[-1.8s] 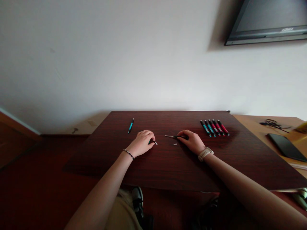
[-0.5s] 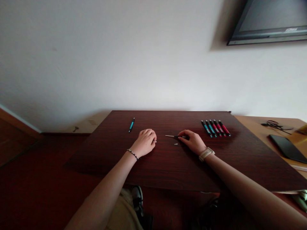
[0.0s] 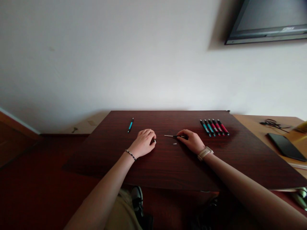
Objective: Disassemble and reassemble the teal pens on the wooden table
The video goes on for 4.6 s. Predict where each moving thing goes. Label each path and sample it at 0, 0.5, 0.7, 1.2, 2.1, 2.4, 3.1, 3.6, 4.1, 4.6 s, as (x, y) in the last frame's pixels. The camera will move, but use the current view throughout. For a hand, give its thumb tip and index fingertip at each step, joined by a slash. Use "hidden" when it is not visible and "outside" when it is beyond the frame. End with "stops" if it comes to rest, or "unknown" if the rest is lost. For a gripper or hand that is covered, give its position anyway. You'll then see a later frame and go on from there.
small white tapered pen part: (175, 144) (175, 144) (175, 144) (175, 144) hidden hidden (156, 141) (158, 142) stops
left hand: (154, 141)/(155, 140) (157, 142)/(156, 141) (155, 142)/(154, 141) (159, 143)/(159, 140) (173, 142)/(175, 145) (164, 141)/(166, 145) (158, 144)/(156, 141) (157, 142)/(156, 141) (152, 141)/(157, 139) (151, 140)/(154, 140)

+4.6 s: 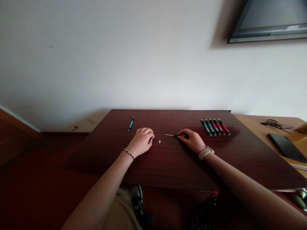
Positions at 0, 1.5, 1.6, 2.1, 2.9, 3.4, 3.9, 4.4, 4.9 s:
thin white ink refill: (172, 135) (172, 135) (172, 135) (171, 135) (172, 135) (172, 135) (171, 135) (167, 136) (155, 138)
left hand: (151, 139)/(154, 140) (153, 143)/(152, 142) (152, 143)/(152, 143) (158, 142)/(155, 140) (153, 142)/(155, 137) (151, 146)/(155, 135) (157, 139)/(158, 133) (159, 136)/(158, 138) (146, 139)/(147, 142)

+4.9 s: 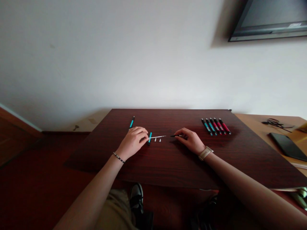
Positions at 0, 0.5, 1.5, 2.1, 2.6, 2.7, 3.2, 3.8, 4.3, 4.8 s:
thin white ink refill: (156, 137) (166, 137) (166, 137) (164, 137) (164, 138) (164, 134) hidden hidden (164, 141) hidden
black pen grip section: (177, 136) (175, 139) (175, 139) (174, 143) (176, 136) (178, 134) (178, 134) (177, 134) (176, 135) (175, 135)
left hand: (148, 137)/(148, 140) (158, 137)/(159, 140) (167, 145)/(163, 149) (166, 146)/(163, 149) (166, 144)/(162, 148) (167, 143)/(163, 145) (172, 139)/(170, 140) (171, 139)/(169, 140) (165, 138)/(166, 135) (173, 139)/(171, 140)
right hand: (177, 137)/(176, 136) (175, 141)/(173, 140) (175, 140)/(174, 139) (174, 145)/(172, 144) (177, 138)/(176, 136) (179, 135)/(178, 134) (178, 135)/(178, 134) (178, 136)/(178, 134) (177, 137)/(175, 136) (177, 137)/(175, 138)

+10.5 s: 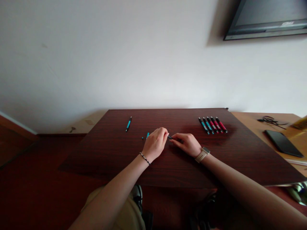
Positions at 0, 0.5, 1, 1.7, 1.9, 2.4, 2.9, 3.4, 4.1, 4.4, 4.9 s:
left hand: (167, 134)/(167, 136) (166, 135)/(168, 135) (168, 135)/(167, 137) (169, 135)/(162, 142) (168, 134)/(161, 143) (172, 139)/(165, 144) stops
right hand: (172, 141)/(171, 141) (172, 140)/(172, 142) (172, 141)/(171, 141) (172, 142)/(171, 142) (171, 143)/(171, 142) (173, 140)/(172, 139) (174, 138)/(171, 135) (174, 137)/(172, 135) (177, 139)/(174, 139) (177, 140)/(173, 136) (176, 140)/(171, 132)

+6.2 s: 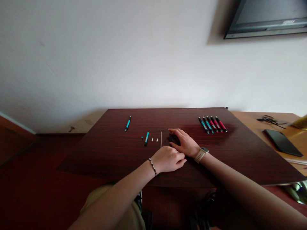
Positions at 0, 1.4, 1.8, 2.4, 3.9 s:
right hand: (172, 142)/(168, 131) (165, 162)/(158, 155) (165, 162)/(158, 155) (165, 161)/(158, 154) (170, 143)/(167, 136)

